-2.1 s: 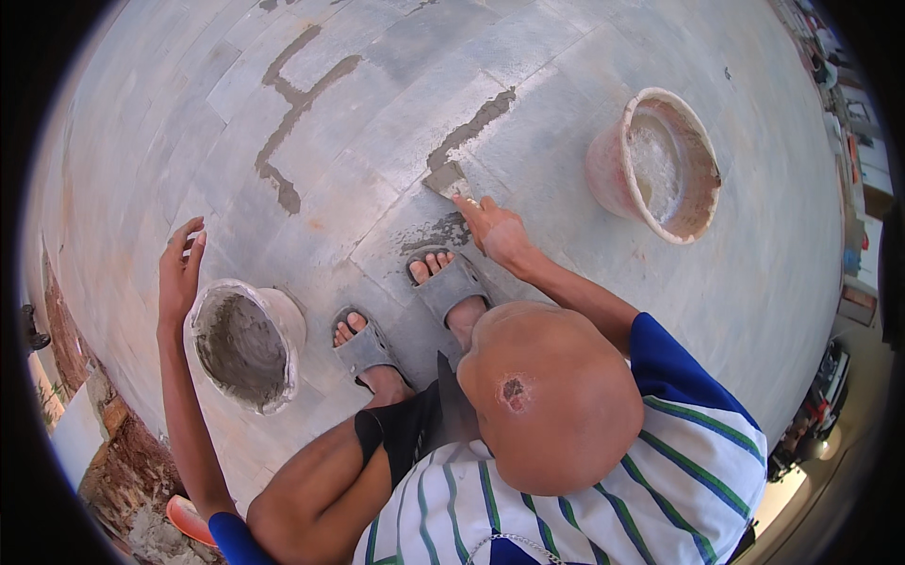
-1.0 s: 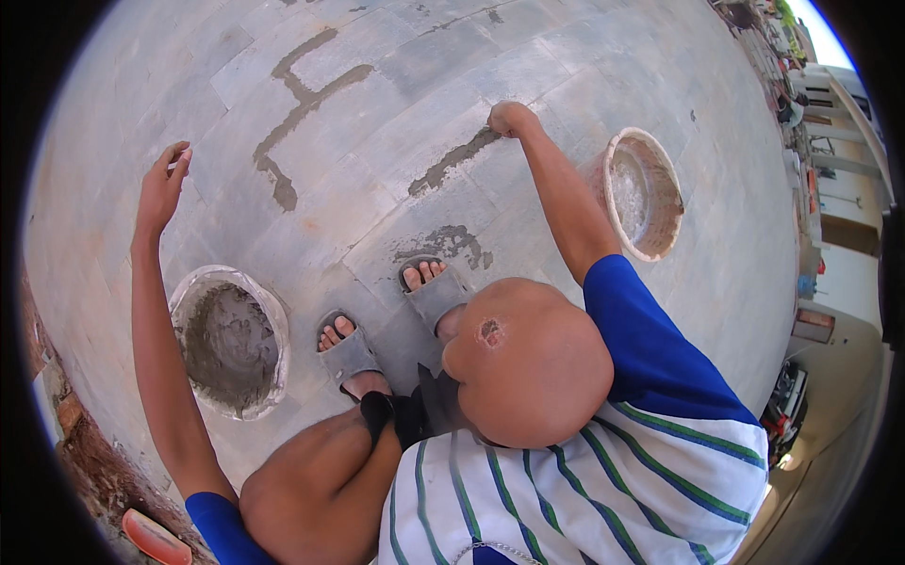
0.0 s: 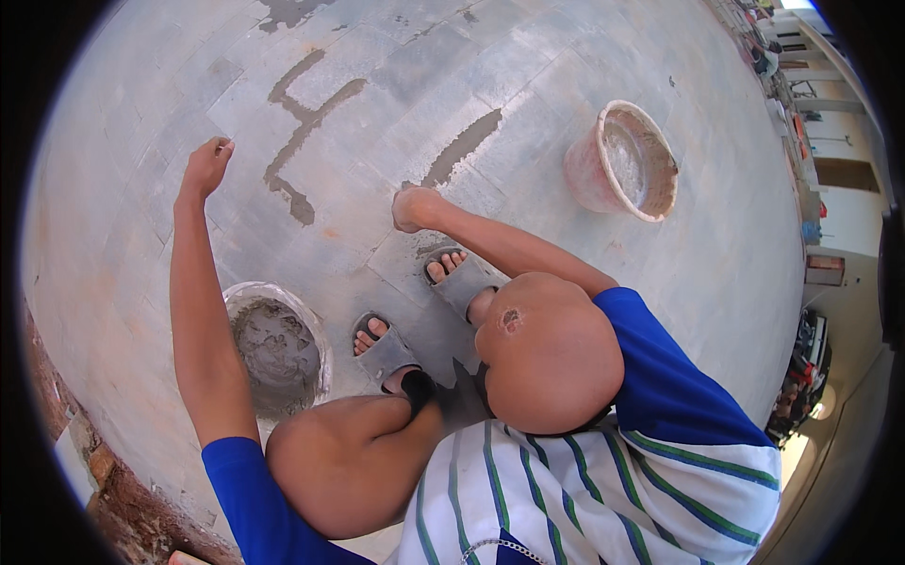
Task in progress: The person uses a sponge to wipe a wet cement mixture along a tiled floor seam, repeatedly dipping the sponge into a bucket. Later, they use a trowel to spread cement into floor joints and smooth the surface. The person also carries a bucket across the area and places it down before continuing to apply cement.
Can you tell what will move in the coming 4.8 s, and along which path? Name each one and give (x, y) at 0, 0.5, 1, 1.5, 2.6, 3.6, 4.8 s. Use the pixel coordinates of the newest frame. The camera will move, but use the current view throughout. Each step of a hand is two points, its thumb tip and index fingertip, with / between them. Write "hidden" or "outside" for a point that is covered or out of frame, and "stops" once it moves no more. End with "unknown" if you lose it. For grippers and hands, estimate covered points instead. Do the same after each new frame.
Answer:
metal putty knife trowel: (476, 164) (505, 154) (495, 183) (470, 189) (486, 208) (469, 161) (507, 215)
left hand: (233, 142)/(229, 140) (323, 78)/(310, 80) (199, 148)/(191, 152) (249, 127)/(241, 129) (229, 146)/(222, 151) (234, 142)/(228, 145) (195, 173)/(191, 179)
right hand: (413, 216)/(410, 211) (522, 186)/(511, 165) (484, 219)/(489, 190) (453, 228)/(464, 195) (463, 240)/(482, 210) (490, 172)/(478, 163) (490, 246)/(500, 221)

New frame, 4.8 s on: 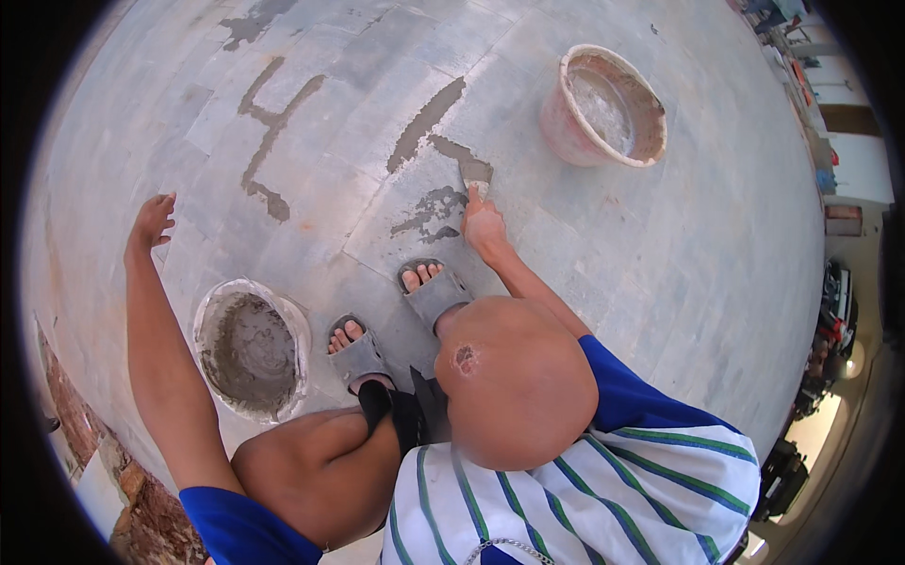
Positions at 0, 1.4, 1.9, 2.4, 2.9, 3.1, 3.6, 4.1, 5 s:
metal putty knife trowel: (477, 181) (401, 173) (383, 195) (405, 185) (399, 185) (394, 199) (409, 153) (372, 220) (385, 214)
left hand: (170, 199)/(170, 205) (159, 229)/(159, 235) (166, 260)/(168, 266) (168, 268)/(170, 271) (163, 272)/(166, 276) (163, 264)/(166, 267) (165, 263)/(168, 268) (166, 258)/(168, 262) (152, 257)/(153, 260)
right hand: (464, 215)/(471, 188) (422, 200)/(415, 186) (410, 217)/(395, 200) (432, 209)/(414, 193) (431, 210)/(415, 194) (425, 220)/(405, 205) (418, 170)/(417, 161) (375, 251)/(377, 243) (421, 241)/(395, 220)

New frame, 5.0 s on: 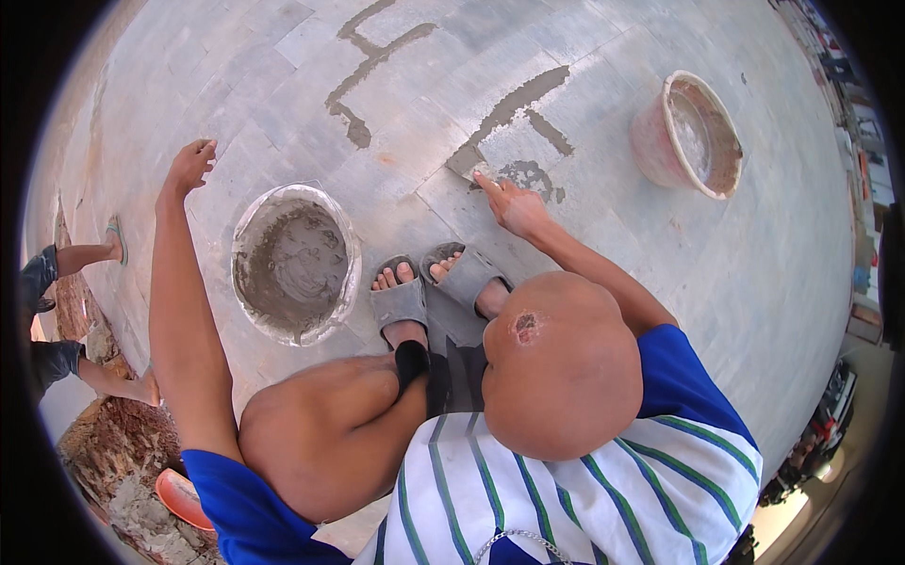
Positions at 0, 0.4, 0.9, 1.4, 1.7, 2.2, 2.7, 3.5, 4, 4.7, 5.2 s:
metal putty knife trowel: (472, 168) (460, 168) (397, 190) (317, 223) (463, 186) (460, 202) (468, 192) (458, 220) (471, 249) (420, 207) (463, 248)
left hand: (216, 140)/(214, 145) (206, 163)/(204, 168) (258, 107)/(253, 106) (270, 88)/(267, 87) (266, 95)/(261, 95) (242, 119)/(236, 119) (243, 131)/(238, 132) (285, 123)/(279, 120) (295, 109)/(287, 106) (300, 120)/(293, 117) (305, 115)/(297, 113)
right hand: (500, 204)/(481, 176) (486, 194)/(468, 172) (324, 261)/(321, 252) (336, 214)/(331, 217) (503, 208)/(469, 184) (501, 183)/(465, 182) (509, 185)/(476, 179) (463, 253)/(461, 248) (498, 266)/(491, 254) (440, 222)/(436, 214) (474, 272)/(471, 267)

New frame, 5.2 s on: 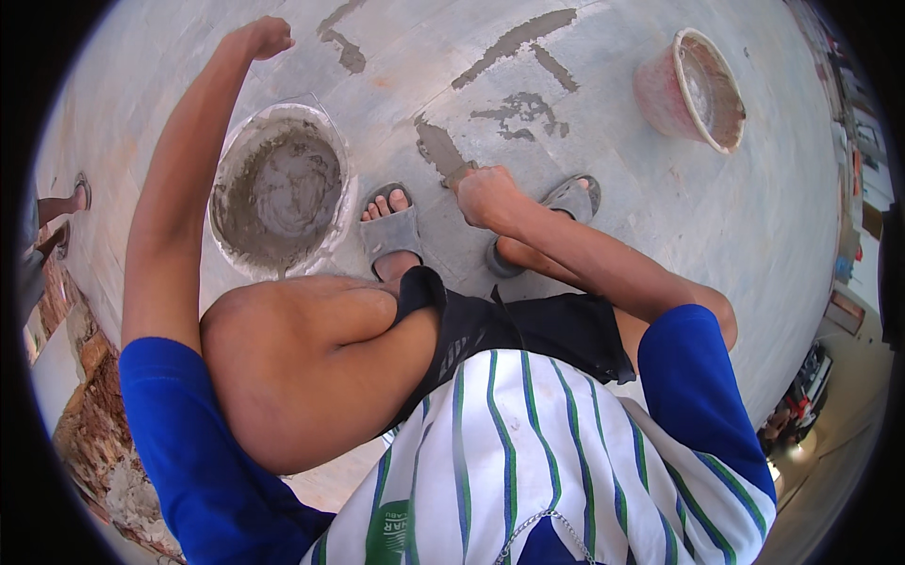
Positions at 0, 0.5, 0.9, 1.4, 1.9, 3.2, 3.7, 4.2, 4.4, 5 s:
metal putty knife trowel: (461, 177) (411, 131) (415, 142) (491, 159) (564, 93) (562, 129) (557, 138) (584, 89) (565, 103) (495, 161)
left hand: (291, 41)/(281, 41) (300, 33)/(290, 33) (298, 40)/(288, 40) (275, 52)/(266, 54) (262, 57)/(254, 59) (275, 47)/(267, 50) (296, 36)/(289, 36) (314, 34)/(305, 35) (318, 35)/(309, 35) (347, 21)/(338, 20)
right hand: (473, 202)/(469, 197) (433, 140)/(434, 132) (439, 172)/(434, 166) (522, 177)/(501, 163) (584, 129)/(575, 107) (584, 159)/(568, 138) (577, 165)/(561, 145) (589, 103)/(586, 104) (556, 109)/(555, 107) (513, 177)/(506, 166)

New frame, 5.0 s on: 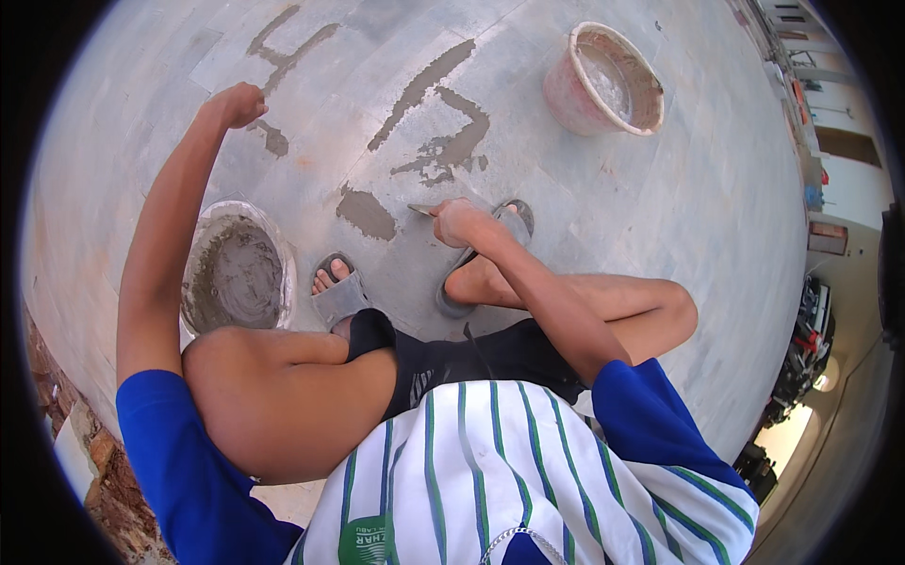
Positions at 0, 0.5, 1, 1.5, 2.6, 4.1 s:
metal putty knife trowel: (424, 210) (466, 172) (452, 178) (441, 202) hidden (423, 236)
left hand: (265, 108)/(257, 107) (246, 116)/(240, 117) (272, 101)/(266, 101) (286, 101)/(280, 100) (298, 117)/(290, 116) (285, 117)/(279, 115)
right hand: (443, 222)/(437, 213) (495, 193)/(478, 177) (483, 202)/(464, 183) (469, 232)/(449, 209) (432, 179)/(432, 178) (451, 264)/(428, 240)

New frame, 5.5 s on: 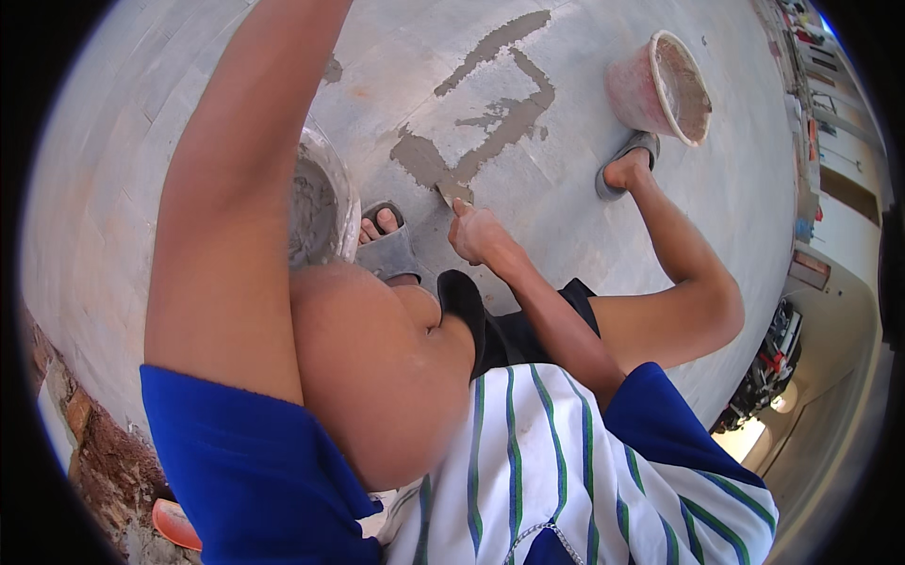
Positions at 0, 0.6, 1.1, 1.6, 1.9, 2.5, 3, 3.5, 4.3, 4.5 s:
metal putty knife trowel: (455, 196) (558, 153) (566, 125) (522, 93) (449, 97) (427, 124) (440, 82) (411, 128) (407, 136) (419, 138)
left hand: outside outside outside (160, 77)/(135, 112) (129, 48)/(120, 75) (146, 104)/(142, 118) (113, 190)/(116, 193) (109, 233)/(111, 235) (106, 246)/(110, 251) (114, 225)/(118, 229)
right hand: (455, 222)/(461, 209) (588, 171)/(570, 162) (580, 152)/(574, 131) (538, 126)/(531, 102) (475, 126)/(460, 104) (447, 145)/(435, 125) (450, 103)/(460, 102) (435, 153)/(428, 129) (427, 168)/(416, 143) (427, 166)/(419, 144)

